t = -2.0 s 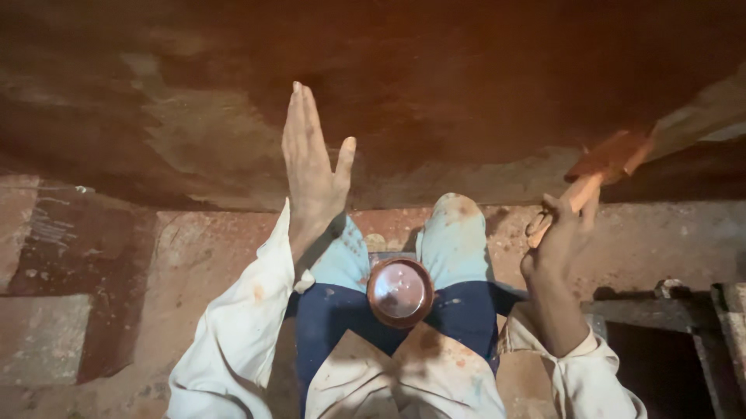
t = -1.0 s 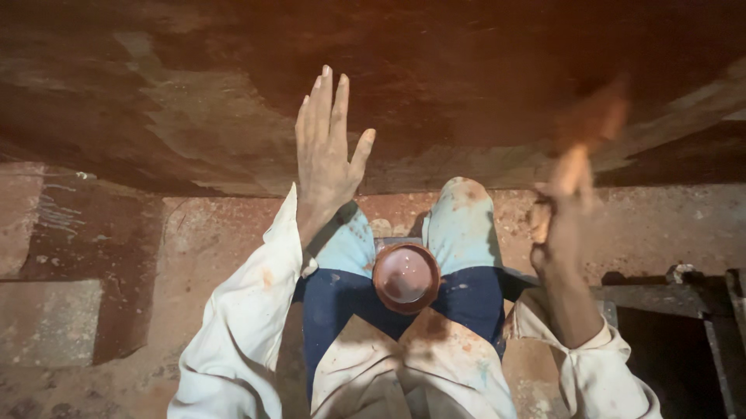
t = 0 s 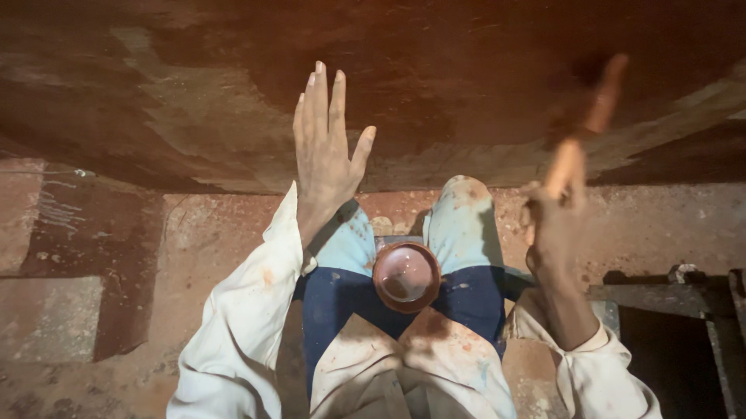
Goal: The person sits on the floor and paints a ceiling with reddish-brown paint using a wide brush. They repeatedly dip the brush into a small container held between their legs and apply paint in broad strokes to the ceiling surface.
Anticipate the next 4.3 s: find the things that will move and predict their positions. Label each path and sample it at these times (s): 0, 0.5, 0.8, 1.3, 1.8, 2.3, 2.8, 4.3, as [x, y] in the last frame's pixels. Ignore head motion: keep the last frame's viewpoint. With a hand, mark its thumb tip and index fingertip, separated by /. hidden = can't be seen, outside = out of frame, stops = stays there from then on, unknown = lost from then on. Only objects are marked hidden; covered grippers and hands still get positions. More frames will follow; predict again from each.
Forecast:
wide paintbrush with orange handle: [578, 137] [561, 134] [579, 141] [440, 182] [585, 20] [424, 180] [479, 37] [303, 134]
left hand: [371, 129]/[335, 74] [367, 132]/[334, 74] [367, 132]/[334, 75] [366, 131]/[331, 74] [365, 130]/[328, 73] [345, 122]/[304, 70] [333, 109]/[297, 53] [213, 92]/[177, 32]
right hand: [528, 196]/[573, 155] [526, 193]/[562, 149] [542, 191]/[568, 162] [446, 236]/[450, 189] [530, 160]/[602, 66] [425, 239]/[435, 198] [444, 180]/[487, 103] [300, 190]/[315, 137]

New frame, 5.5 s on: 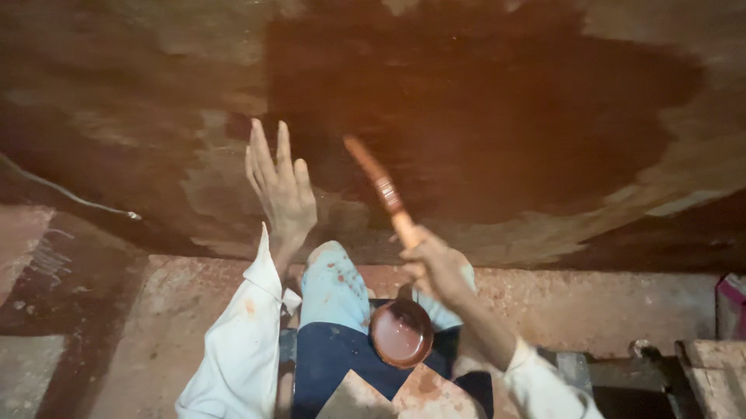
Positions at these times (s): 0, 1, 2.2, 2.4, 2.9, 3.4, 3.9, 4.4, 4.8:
wide paintbrush with orange handle: [390, 198] [465, 215] [567, 225] [536, 216] [495, 207] [513, 222] [437, 236] [539, 223] [542, 219]
left hand: [299, 159]/[280, 122] [350, 177]/[332, 138] [359, 187]/[341, 147] [359, 186]/[341, 146] [358, 188]/[341, 148] [360, 188]/[343, 147] [362, 190]/[344, 149] [364, 192]/[348, 153] [364, 192]/[348, 155]
right hand: [406, 252]/[397, 235] [453, 259]/[453, 252] [535, 240]/[540, 244] [510, 245]/[513, 238] [479, 254]/[478, 241] [498, 245]/[498, 241] [445, 272]/[455, 248] [531, 239]/[523, 230] [533, 233]/[519, 223]

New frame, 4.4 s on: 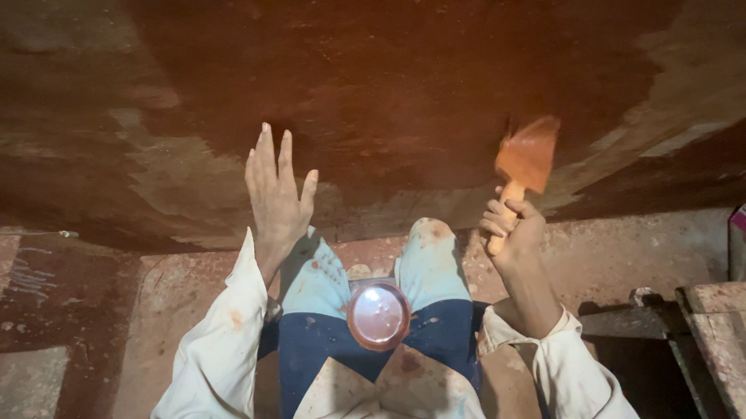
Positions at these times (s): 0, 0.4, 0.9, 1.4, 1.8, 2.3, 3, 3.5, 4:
wide paintbrush with orange handle: [519, 179] [520, 175] [397, 195] [439, 160] [520, 167] [493, 165] [398, 200] [491, 177] [482, 201]
left hand: [314, 174]/[285, 132] [314, 173]/[287, 135] [312, 171]/[292, 137] [311, 173]/[294, 144] [310, 177]/[291, 146] [311, 176]/[293, 143] [311, 174]/[296, 146] [311, 174]/[297, 152] [312, 172]/[299, 153]
right hand: [512, 199]/[502, 189] [511, 193]/[496, 182] [420, 227]/[423, 197] [446, 195]/[463, 170] [518, 195]/[491, 196] [492, 194]/[469, 200] [413, 226]/[428, 216] [491, 203]/[471, 205] [494, 206]/[466, 204]

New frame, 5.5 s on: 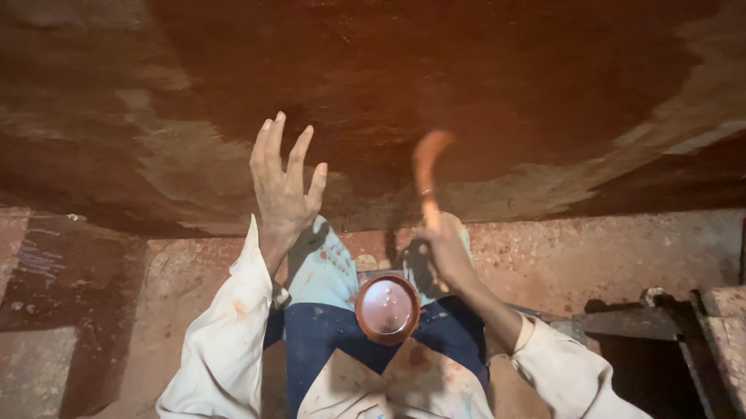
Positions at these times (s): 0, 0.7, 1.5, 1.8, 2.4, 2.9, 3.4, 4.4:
wide paintbrush with orange handle: [427, 196] [495, 184] [540, 176] [398, 198] [545, 164] [428, 172] [561, 181] [618, 174]
left hand: [322, 166]/[309, 129] [329, 168]/[291, 121] [330, 168]/[289, 120] [329, 169]/[289, 119] [327, 166]/[285, 117] [326, 167]/[286, 118] [323, 165]/[279, 116] [320, 167]/[275, 115]
right hand: [425, 231]/[429, 234] [473, 202]/[473, 209] [516, 193]/[512, 191] [411, 235]/[402, 225] [520, 189]/[517, 185] [425, 208]/[414, 197] [541, 188]/[538, 188] [591, 182]/[584, 176]

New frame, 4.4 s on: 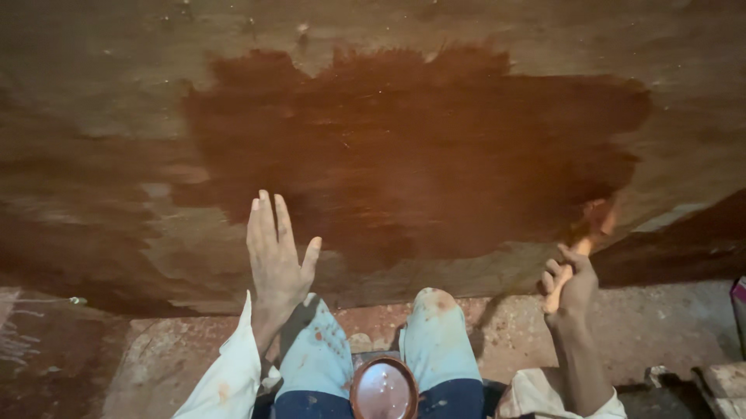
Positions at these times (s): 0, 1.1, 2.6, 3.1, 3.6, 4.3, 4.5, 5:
wide paintbrush with orange handle: [586, 242] [536, 200] [495, 262] [443, 409] [402, 401] [396, 384] [382, 373] [377, 355]
left hand: [318, 241]/[278, 197] [320, 235]/[280, 192] [356, 256]/[350, 237] [353, 292]/[346, 270] [351, 306]/[353, 282] [373, 376]/[368, 362] [359, 348]/[358, 349] [355, 324]/[347, 324]
right hand: [564, 249]/[558, 243] [513, 229]/[508, 213] [489, 322]/[502, 266] outside/[464, 402] outside/[419, 403] outside/[417, 389] [393, 397]/[379, 383] [381, 356]/[380, 341]

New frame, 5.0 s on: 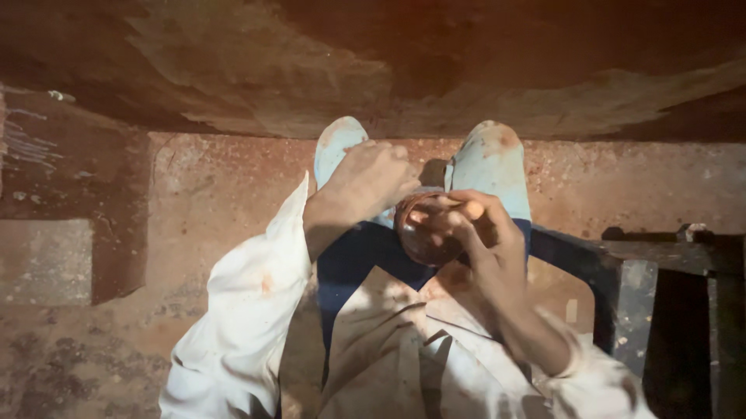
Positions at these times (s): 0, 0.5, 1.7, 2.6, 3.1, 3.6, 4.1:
wide paintbrush with orange handle: [449, 219] [443, 228] [445, 220] [437, 222] [433, 214] [439, 222] [431, 213]
left hand: [413, 183]/[401, 182] [417, 189]/[405, 178] [411, 197]/[407, 173] [405, 196]/[412, 166] [405, 200]/[406, 176] [405, 203]/[406, 178] [408, 201]/[410, 169]
right hand: [455, 220]/[454, 203] [481, 222]/[471, 232] [501, 175]/[460, 204] [473, 196]/[451, 213] [469, 159]/[425, 176] [476, 215]/[465, 208] [463, 174]/[438, 191]

